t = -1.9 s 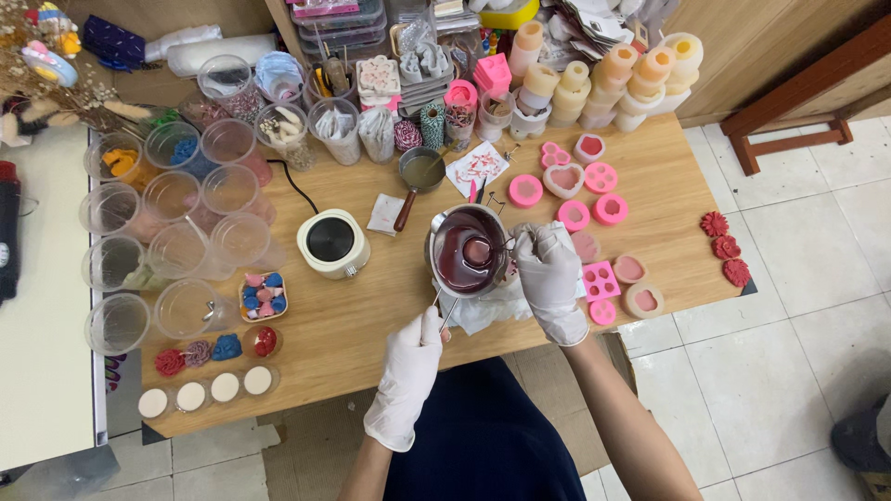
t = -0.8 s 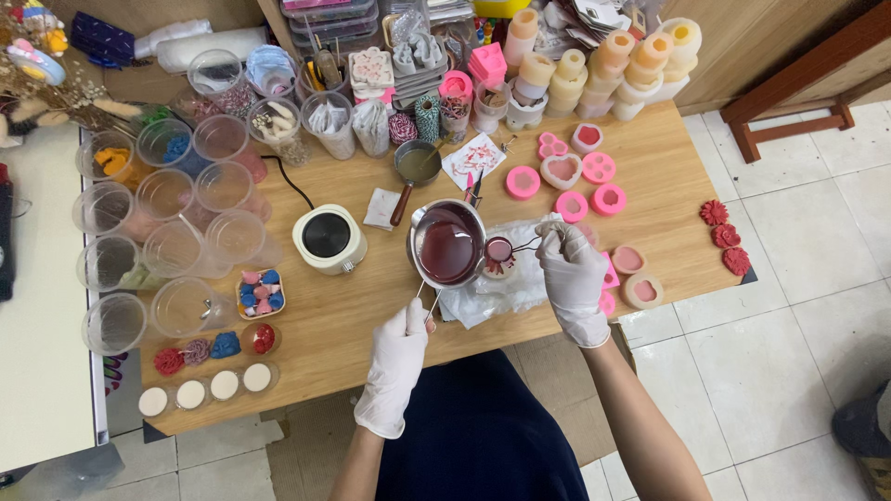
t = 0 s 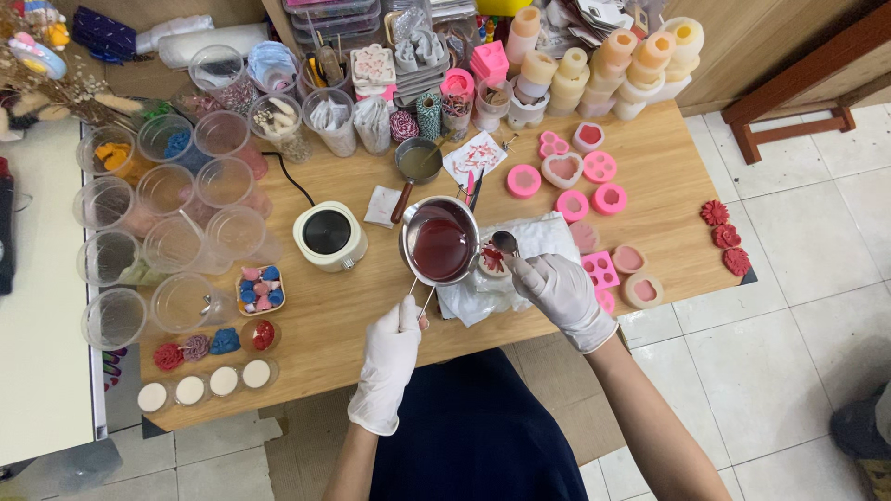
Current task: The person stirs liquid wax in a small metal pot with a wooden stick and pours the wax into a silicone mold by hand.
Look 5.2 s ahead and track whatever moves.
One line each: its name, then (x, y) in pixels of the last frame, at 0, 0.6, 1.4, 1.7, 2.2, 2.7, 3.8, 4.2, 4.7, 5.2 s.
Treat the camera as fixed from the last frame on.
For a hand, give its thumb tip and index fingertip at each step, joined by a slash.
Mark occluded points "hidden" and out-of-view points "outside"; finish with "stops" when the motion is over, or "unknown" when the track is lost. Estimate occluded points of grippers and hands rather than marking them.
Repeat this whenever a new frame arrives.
small steel pot with wire handle: (439, 241) (455, 242) (470, 245) (471, 245) (457, 242) (441, 241) (455, 243) (465, 247) (463, 246) (441, 243)
small metal spoon: (505, 244) (481, 233) (482, 245) (484, 246) (498, 243) (510, 249) (491, 229) (480, 243) (488, 243) (510, 247)
left hand: (411, 298)/(424, 327) (422, 301)/(434, 330) (436, 302)/(447, 332) (436, 302)/(446, 329) (426, 299)/(439, 326) (413, 298)/(427, 327) (423, 300)/(434, 328) (434, 303)/(443, 331) (432, 303)/(441, 330) (413, 300)/(426, 326)
right hand: (523, 270)/(513, 254) (525, 229)/(525, 226) (525, 226)/(524, 222) (527, 226)/(523, 221) (544, 224)/(537, 225) (546, 236)/(545, 230) (542, 220)/(537, 216) (510, 238)/(507, 231) (536, 220)/(530, 221) (557, 227)/(550, 225)

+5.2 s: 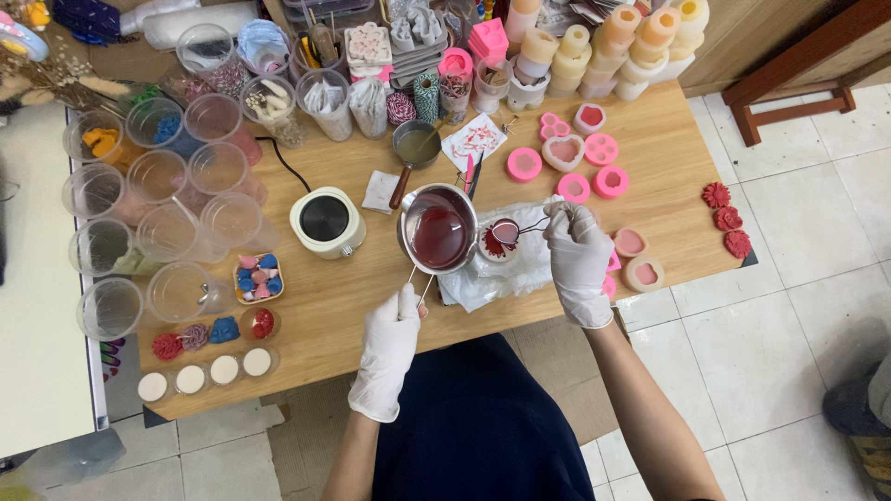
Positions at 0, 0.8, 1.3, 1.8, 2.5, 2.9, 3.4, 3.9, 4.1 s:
small steel pot with wire handle: (439, 228) (429, 228) (438, 229) (371, 234) (322, 216) (333, 209) stops
small metal spoon: (510, 231) (507, 228) (456, 228) (373, 246) hidden hidden hidden hidden hidden
white round flower mold: (497, 244) (497, 244) (497, 244) (497, 244) (497, 244) (497, 244) (497, 244) (524, 231) (526, 225)
left hand: (411, 286)/(424, 312) (403, 288)/(418, 316) (409, 289)/(427, 317) (352, 296)/(381, 317) (315, 268)/(343, 283) (314, 273)/(295, 271) (361, 278)/(342, 257) (481, 285)/(462, 240) (494, 283)/(476, 230)
right hand: (557, 210)/(550, 208) (544, 219)/(545, 212) (515, 205)/(510, 203) (393, 280)/(404, 251) (427, 321)/(432, 288) (480, 314)/(488, 283) (569, 290)/(569, 269) (559, 286)/(580, 229) (516, 276)/(532, 224)

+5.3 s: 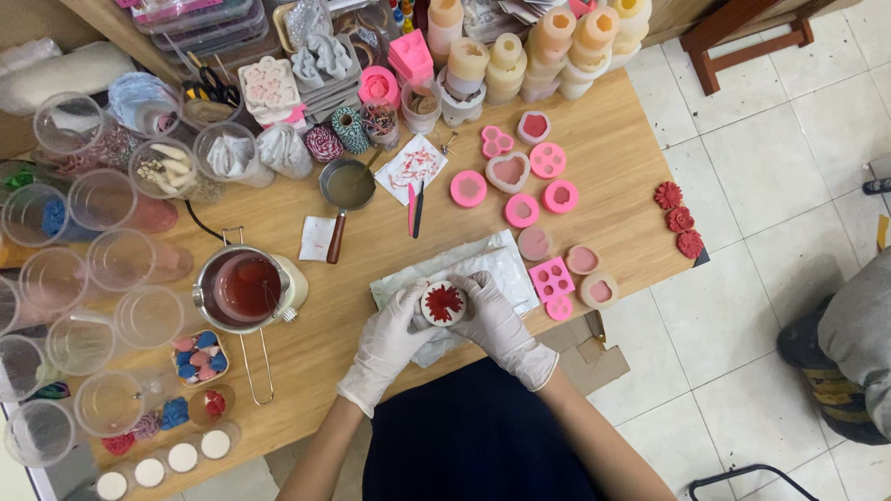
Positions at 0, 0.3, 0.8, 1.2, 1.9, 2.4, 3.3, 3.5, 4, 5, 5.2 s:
white round flower mold: (443, 303) (446, 303) (480, 287) (558, 260) (657, 222) (670, 205) (635, 208) (635, 208) (635, 212) (593, 224) (590, 226)
left hand: (439, 330)/(424, 283) (443, 330)/(425, 285) (467, 314)/(453, 270) (530, 288)/(518, 242) (611, 259)/(603, 214) (621, 244)/(614, 203) (596, 244)/(584, 209) (598, 244)/(586, 207) (584, 247)/(574, 205) (519, 269)/(513, 226) (511, 274)/(502, 232)
right hand: (445, 324)/(452, 279) (447, 325)/(455, 278) (473, 311)/(482, 265) (534, 290)/(548, 242) (613, 260)/(630, 216) (629, 245)/(643, 205) (599, 242)/(613, 210) (599, 243)/(611, 212) (606, 253)/(613, 211) (589, 254)/(578, 219) (586, 254)/(576, 221)

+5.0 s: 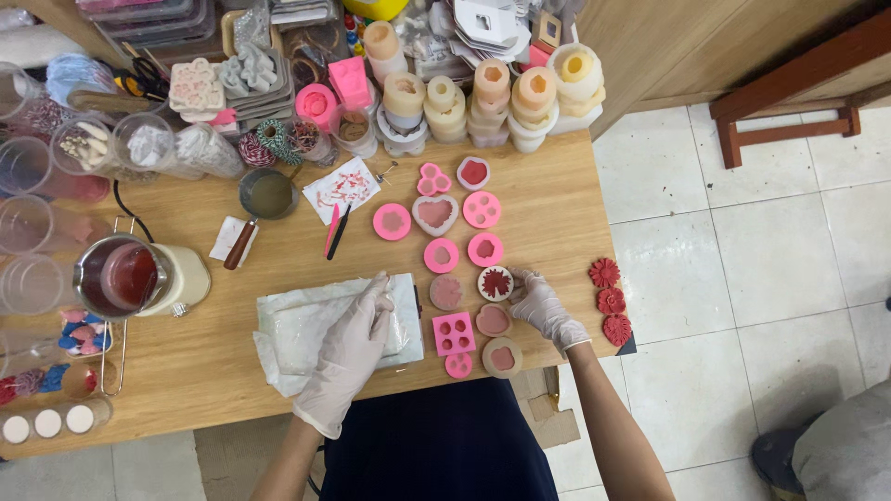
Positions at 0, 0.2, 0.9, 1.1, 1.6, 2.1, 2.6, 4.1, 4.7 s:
white round flower mold: (496, 283) (492, 284) (483, 288) (476, 291) stops
round pink silicone mold: (484, 249) (484, 249) (484, 249) (484, 249) (483, 247) (311, 313) (280, 327) (269, 337) (277, 359)
left hand: (382, 318)/(382, 274) (376, 321)/(374, 277) (363, 325)/(359, 285) (349, 330)/(343, 287) (283, 342)/(278, 303) (297, 332)/(271, 298) (278, 313)/(291, 301) (241, 317)/(273, 312) (268, 380)/(260, 332)
right hand: (509, 309)/(509, 271) (507, 308)/(507, 272) (507, 300)/(505, 278) (508, 279)/(525, 254) (475, 262)/(501, 235) (321, 331)/(337, 280) (328, 318)/(334, 310) (339, 303)/(324, 318) (355, 311)/(340, 349)

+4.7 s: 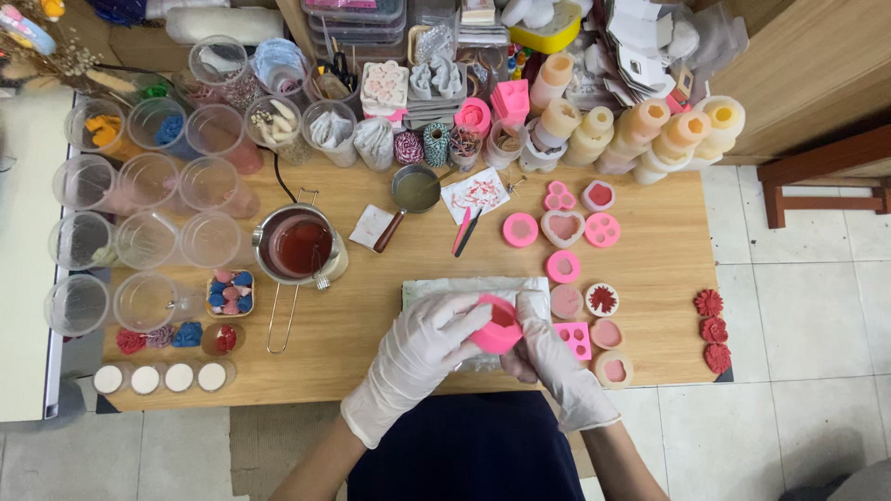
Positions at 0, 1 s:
round pink silicone mold: (494, 324) (476, 352)
left hand: (483, 343)/(488, 296) (471, 349)/(465, 339)
right hand: (529, 294)/(502, 331) (484, 355)/(492, 343)

